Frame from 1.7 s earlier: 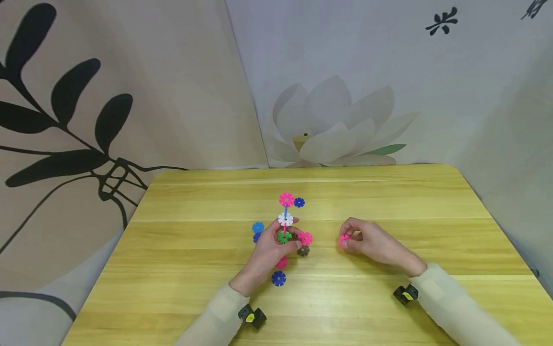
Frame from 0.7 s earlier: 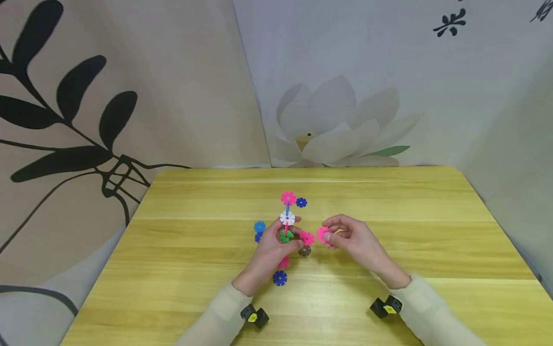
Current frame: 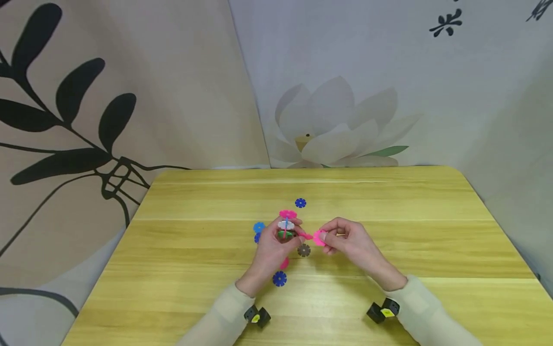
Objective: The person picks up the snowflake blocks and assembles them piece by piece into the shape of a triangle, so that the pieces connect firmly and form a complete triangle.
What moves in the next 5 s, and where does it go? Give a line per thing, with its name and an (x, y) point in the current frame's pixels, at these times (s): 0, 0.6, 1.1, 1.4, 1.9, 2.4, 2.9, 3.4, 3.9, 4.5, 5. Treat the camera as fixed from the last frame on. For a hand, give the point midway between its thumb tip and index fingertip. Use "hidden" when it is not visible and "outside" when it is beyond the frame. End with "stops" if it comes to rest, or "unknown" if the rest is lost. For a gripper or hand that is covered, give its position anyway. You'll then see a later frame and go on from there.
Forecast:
multicolored snowflake block assembly: (286, 233) (288, 235) (273, 233) (264, 232) (259, 232) (265, 232) (271, 231) (273, 234) (274, 234) (273, 235) (269, 235)
pink snowflake block: (320, 237) (316, 239) (304, 235) (296, 235) (291, 233) (298, 233) (305, 235) (306, 236) (305, 238) (305, 237) (299, 238)
brown snowflake block: (304, 250) (304, 250) (304, 250) (304, 250) (302, 250) (308, 250) (319, 237) (318, 235) (316, 237) (315, 236) (310, 236)
left hand: (298, 231) (300, 233) (286, 231) (277, 230) (272, 230) (278, 231) (284, 231) (285, 232) (286, 232) (286, 232) (281, 232)
right hand: (315, 236) (311, 237) (312, 230) (306, 238) (296, 250) (305, 250) (316, 239) (314, 236) (311, 237) (309, 238) (311, 228)

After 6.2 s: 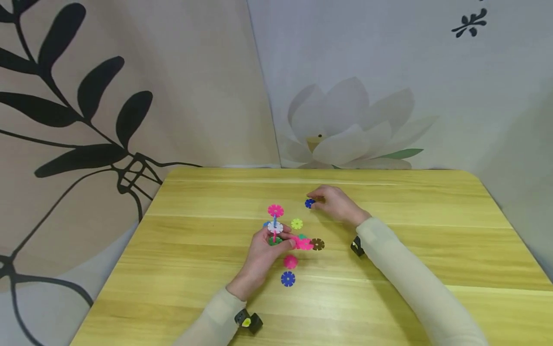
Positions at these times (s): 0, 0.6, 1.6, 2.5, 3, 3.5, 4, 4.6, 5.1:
multicolored snowflake block assembly: (275, 239) (276, 240) (284, 238) (283, 236) (284, 235) (285, 237) (284, 236) (283, 241) (273, 251)
pink snowflake block: (308, 244) (308, 244) (316, 241) (316, 238) (318, 239) (318, 241) (316, 239) (316, 241) (305, 248)
brown snowflake block: (318, 244) (319, 244) (327, 240) (327, 236) (328, 238) (329, 239) (326, 237) (326, 240) (314, 245)
dark blue snowflake block: (310, 204) (313, 203) (337, 221) (341, 233) (340, 237) (338, 239) (338, 236) (338, 235) (328, 240)
left hand: (287, 237) (288, 238) (296, 236) (295, 234) (297, 235) (297, 235) (296, 233) (278, 217) (264, 216)
right hand: (305, 200) (305, 205) (331, 222) (335, 237) (336, 240) (335, 242) (328, 236) (318, 238) (308, 242)

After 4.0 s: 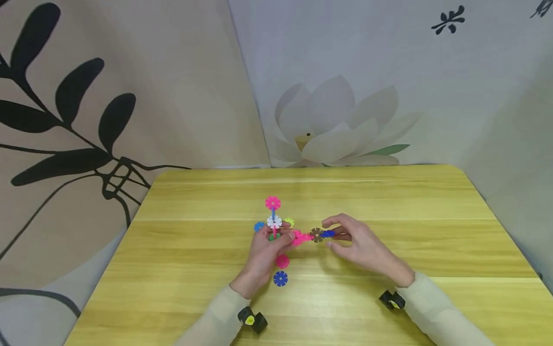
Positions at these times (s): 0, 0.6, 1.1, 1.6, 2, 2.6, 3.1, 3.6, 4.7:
multicolored snowflake block assembly: (275, 235) (273, 241) (263, 251) (245, 254) (242, 256) (256, 251) (274, 251) (279, 250) (284, 248)
pink snowflake block: (307, 237) (306, 240) (295, 247) (277, 254) (274, 257) (287, 252) (305, 258) (308, 259) (310, 257)
brown snowflake block: (316, 235) (316, 238) (305, 244) (287, 252) (284, 256) (297, 251) (315, 259) stops
dark blue snowflake block: (327, 234) (328, 233) (318, 238) (297, 251) (294, 256) (305, 251) (324, 261) stops
yellow snowflake block: (290, 222) (290, 222) (290, 222) (290, 222) (287, 223) (293, 224) (310, 221) (309, 224) (299, 224)
left hand: (287, 232) (268, 217) (253, 217) (237, 219) (232, 222) (249, 217) (267, 215) (277, 218) (280, 222)
right hand: (318, 234) (309, 237) (299, 241) (288, 221) (282, 220) (291, 223) (308, 221) (308, 223) (297, 221)

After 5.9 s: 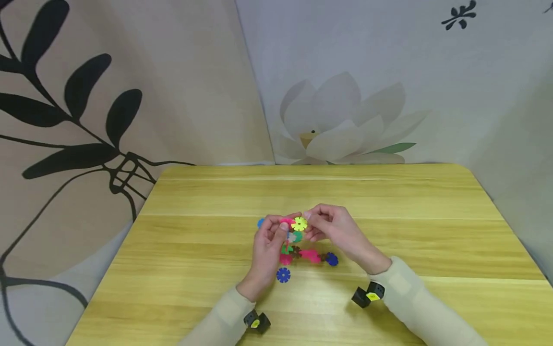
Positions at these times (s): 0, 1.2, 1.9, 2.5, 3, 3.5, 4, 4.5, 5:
multicolored snowflake block assembly: (289, 249) (277, 252) (282, 252) (286, 252) (287, 252) (289, 253) (280, 247) (270, 238) (265, 236)
pink snowflake block: (314, 257) (303, 260) (308, 260) (312, 261) (314, 259) (316, 259) (306, 252) (295, 242) (291, 239)
brown snowflake block: (324, 258) (311, 260) (316, 261) (321, 261) (324, 260) (324, 259) (315, 252) (308, 245) (300, 239)
dark blue snowflake block: (333, 259) (320, 263) (325, 263) (330, 264) (332, 262) (333, 261) (324, 254) (316, 247) (309, 240)
yellow snowflake block: (299, 224) (288, 222) (293, 221) (299, 223) (300, 225) (300, 224) (286, 214) (273, 206) (267, 204)
green snowflake block: (297, 236) (300, 236) (310, 230) (312, 224) (311, 225) (308, 224) (298, 214) (284, 205) (278, 203)
left hand: (282, 222) (273, 219) (277, 218) (283, 218) (288, 219) (289, 219) (276, 211) (262, 203) (256, 202)
right hand: (300, 218) (295, 236) (306, 229) (308, 224) (306, 225) (305, 225) (307, 222) (296, 248) (278, 271)

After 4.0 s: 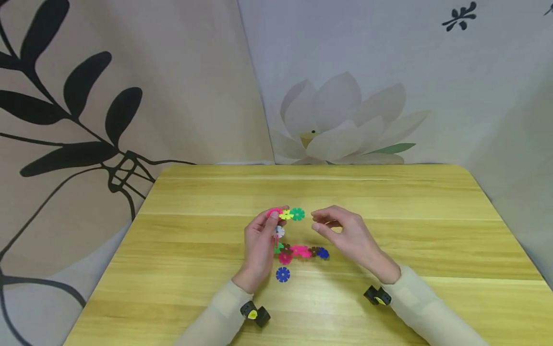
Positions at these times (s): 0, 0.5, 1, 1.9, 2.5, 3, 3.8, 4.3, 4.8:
multicolored snowflake block assembly: (280, 247) (270, 238) (264, 235) (267, 236) (274, 240) (278, 243) (281, 245) (283, 245) (290, 246)
pink snowflake block: (306, 252) (294, 242) (290, 239) (293, 240) (297, 243) (304, 248) (306, 252) (309, 251) (313, 251)
brown snowflake block: (314, 252) (307, 245) (300, 239) (303, 239) (308, 244) (313, 248) (315, 251) (318, 252) (323, 251)
dark blue snowflake block: (323, 254) (316, 246) (308, 239) (311, 241) (317, 246) (322, 250) (323, 253) (326, 254) (331, 253)
yellow snowflake block: (286, 214) (273, 205) (267, 204) (270, 205) (279, 209) (284, 213) (289, 218) (293, 218) (296, 222)
green snowflake block: (297, 214) (284, 204) (278, 202) (281, 204) (290, 208) (295, 211) (300, 218) (304, 218) (308, 221)
dark blue snowflake block: (283, 274) (283, 274) (283, 274) (288, 277) (304, 249) (310, 226) (314, 223) (318, 222) (320, 223)
left hand: (275, 210) (262, 203) (256, 201) (258, 202) (267, 205) (272, 209) (276, 214) (282, 215) (291, 221)
right hand: (307, 222) (296, 248) (277, 270) (281, 281) (296, 250) (305, 227) (307, 219) (309, 217) (311, 218)

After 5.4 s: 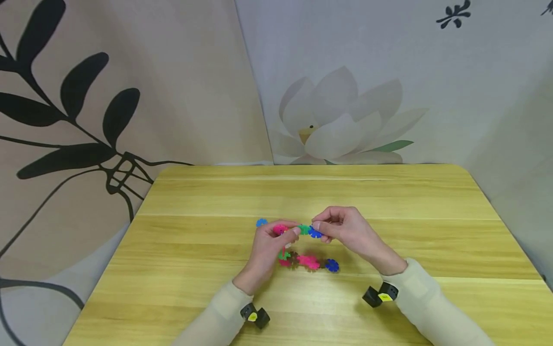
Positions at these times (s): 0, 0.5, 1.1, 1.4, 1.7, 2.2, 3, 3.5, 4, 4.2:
multicolored snowflake block assembly: (285, 255) (285, 257) (258, 260) (246, 259) (239, 258) (247, 249) (261, 237) (273, 239) (277, 240) (279, 241)
pink snowflake block: (313, 263) (311, 263) (287, 265) (274, 263) (268, 259) (275, 249) (289, 236) (302, 240) (306, 242) (307, 242)
brown snowflake block: (323, 263) (320, 263) (296, 265) (284, 261) (278, 258) (285, 247) (298, 235) (311, 239) (315, 241) (316, 241)
dark blue snowflake block: (333, 265) (330, 265) (306, 265) (295, 262) (288, 258) (295, 246) (307, 234) (320, 239) (324, 241) (325, 241)
green snowflake block: (305, 230) (301, 232) (265, 234) (246, 234) (237, 231) (244, 219) (264, 206) (283, 211) (289, 213) (291, 214)
dark blue snowflake block: (316, 232) (311, 235) (274, 233) (256, 232) (248, 228) (255, 216) (275, 204) (294, 209) (300, 212) (301, 213)
dark blue snowflake block: hidden hidden hidden (265, 236) (269, 232) (324, 229) (341, 239) (342, 236) (335, 227) (333, 224)
light blue snowflake block: (262, 223) (262, 223) (262, 223) (262, 223) (267, 222) (327, 217) (334, 219) (339, 221) (339, 221) hidden
left hand: (295, 228) (292, 232) (255, 234) (237, 233) (229, 231) (236, 220) (255, 207) (272, 211) (279, 214) (281, 214)
right hand: (308, 226) (302, 229) (283, 225) (264, 237) (265, 242) (320, 240) (333, 242) (338, 238) (333, 230) (330, 227)

